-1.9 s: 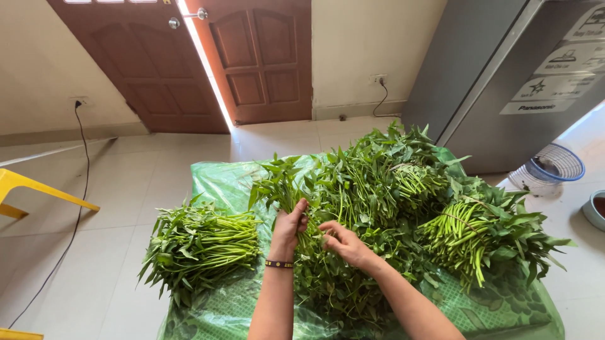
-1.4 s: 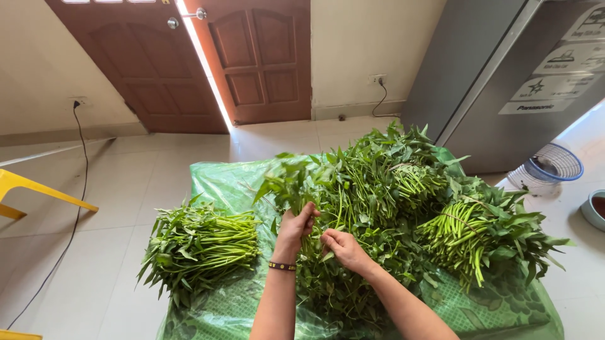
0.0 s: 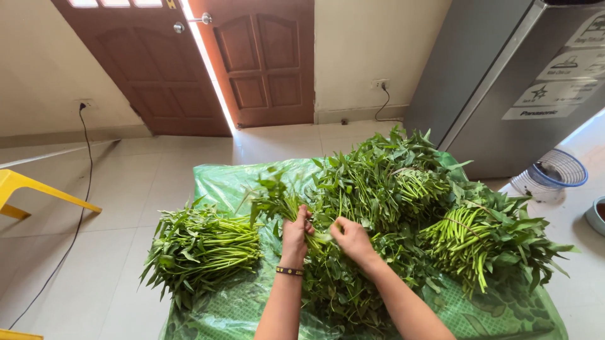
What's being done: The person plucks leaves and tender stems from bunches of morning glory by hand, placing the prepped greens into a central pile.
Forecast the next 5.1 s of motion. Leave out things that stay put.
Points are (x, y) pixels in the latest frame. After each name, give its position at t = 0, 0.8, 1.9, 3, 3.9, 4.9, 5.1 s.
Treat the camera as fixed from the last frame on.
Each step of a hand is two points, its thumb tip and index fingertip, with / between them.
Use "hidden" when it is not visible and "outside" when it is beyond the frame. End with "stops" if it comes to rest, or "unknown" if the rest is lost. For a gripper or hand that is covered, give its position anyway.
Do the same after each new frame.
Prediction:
left hand: (303, 205)/(307, 211) (318, 213)/(316, 210) (310, 208)/(312, 212) (316, 212)/(314, 215) (308, 205)/(311, 208) (310, 210)/(312, 211) (316, 211)/(319, 210)
right hand: (333, 225)/(338, 231) (323, 245)/(327, 241) (317, 234)/(315, 232) (331, 227)/(332, 224) (329, 239)/(332, 227) (335, 222)/(342, 222) (327, 229)/(333, 228)

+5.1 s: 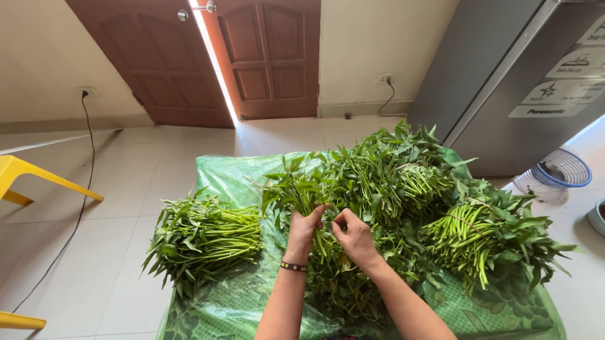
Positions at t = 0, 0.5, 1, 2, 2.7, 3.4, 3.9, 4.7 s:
handful of morning glory stems: (300, 195) (289, 192) (288, 194) (289, 191) (290, 196) (278, 192) (267, 194) (278, 193)
left hand: (323, 206)/(325, 204) (313, 200)/(308, 197) (305, 199)/(302, 196) (304, 198)/(306, 200) (314, 204)/(315, 205) (297, 197)/(298, 198) (285, 196)/(288, 197) (301, 201)/(304, 202)
right hand: (333, 223)/(339, 222) (330, 218)/(334, 221) (333, 237)/(333, 230) (322, 225)/(324, 232) (339, 210)/(341, 208) (332, 226)/(334, 229) (347, 232)/(348, 234) (332, 232)/(338, 212)

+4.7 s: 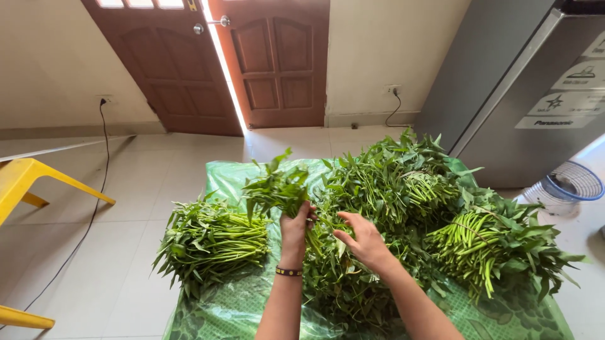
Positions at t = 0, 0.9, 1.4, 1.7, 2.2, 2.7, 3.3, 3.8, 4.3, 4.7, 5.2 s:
handful of morning glory stems: (284, 194) (293, 194) (292, 205) (268, 211) (252, 209) (228, 212) (204, 209) (217, 215) (220, 218) (218, 215) hidden
left hand: (305, 202)/(308, 204) (315, 206)/(318, 205) (304, 203)/(309, 199) (283, 204)/(284, 196) (278, 208)/(280, 201) (260, 213)/(263, 200) (239, 216)/(232, 222) (241, 218)/(238, 209) (242, 220)/(239, 210) (241, 221)/(231, 206) (339, 203)/(336, 203)
right hand: (335, 232)/(341, 214) (327, 221)/(330, 222) (348, 203)/(334, 201) (357, 201)/(340, 199) (330, 196)/(321, 200) (272, 238)/(266, 212) (236, 217)/(236, 208) (255, 229)/(257, 213) (263, 220)/(264, 217) (303, 223)/(287, 217) (326, 276)/(318, 263)

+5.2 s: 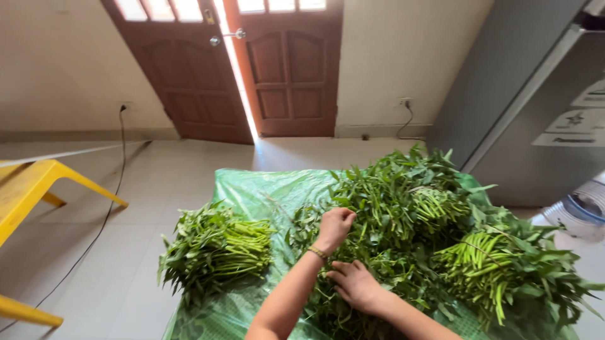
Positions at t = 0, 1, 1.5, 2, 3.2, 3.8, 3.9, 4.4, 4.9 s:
small handful of morning glory stems: hidden (360, 236) (358, 243) (361, 232) (353, 227) (346, 222) (355, 221) (344, 216) (341, 216)
left hand: (355, 214)/(352, 214) (354, 259)/(348, 264) (351, 245)/(353, 255) (357, 232)/(357, 231) (354, 222)/(355, 224) (347, 213)/(346, 216) (354, 216)/(354, 220) (342, 208)/(342, 212) (337, 207)/(338, 211)
right hand: (337, 288)/(330, 274) (394, 215)/(391, 204) (366, 248)/(360, 255) (373, 252)/(370, 251) (360, 222)/(365, 217) (368, 228)/(372, 226) (359, 226)/(364, 216) (373, 241)/(370, 231) (371, 254)/(375, 261)

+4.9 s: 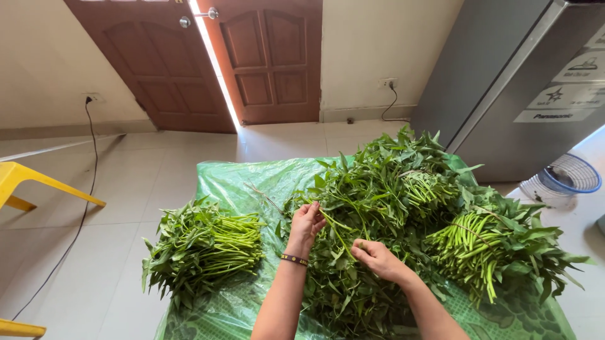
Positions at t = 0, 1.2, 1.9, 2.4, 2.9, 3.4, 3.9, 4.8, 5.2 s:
small handful of morning glory stems: (320, 212) (323, 218) (316, 209) (321, 209) (321, 203) (317, 206) (314, 206) (316, 207) (309, 207)
left hand: (315, 203)/(316, 207) (332, 219)/(333, 221) (321, 212)/(326, 215) (325, 212)/(330, 217) (330, 209)/(334, 212) (322, 210)/(321, 218) (324, 213)/(326, 209) (326, 214)/(327, 213) (319, 211)/(321, 208)
right hand: (353, 248)/(357, 254) (349, 231)/(353, 229) (350, 249)/(352, 244) (354, 224)/(358, 213) (351, 231)/(354, 225) (363, 232)/(360, 225) (343, 240)/(348, 237) (344, 236)/(345, 239) (361, 249)/(362, 237)

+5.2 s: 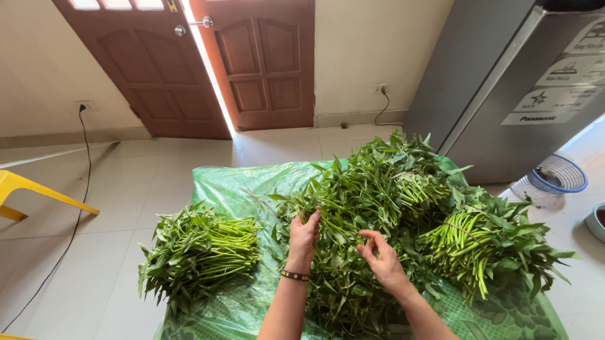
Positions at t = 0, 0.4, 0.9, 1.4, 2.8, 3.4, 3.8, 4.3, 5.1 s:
small handful of morning glory stems: (307, 208) (317, 211) (304, 208) (304, 208) (304, 205) (315, 206) (308, 207) (303, 209) (319, 203)
left hand: (317, 212)/(319, 209) (330, 218)/(330, 222) (311, 212)/(316, 216) (311, 214)/(310, 219) (316, 212)/(313, 217) (325, 217)/(324, 220) (317, 214)/(319, 220) (310, 216)/(310, 220) (337, 219)/(336, 213)
right hand: (358, 249)/(359, 237) (338, 234)/(340, 235) (354, 238)/(355, 239) (354, 217)/(359, 216) (333, 272)/(335, 267) (336, 241)/(336, 234) (338, 248)/(337, 252) (358, 243)/(357, 236) (343, 230)/(346, 230)

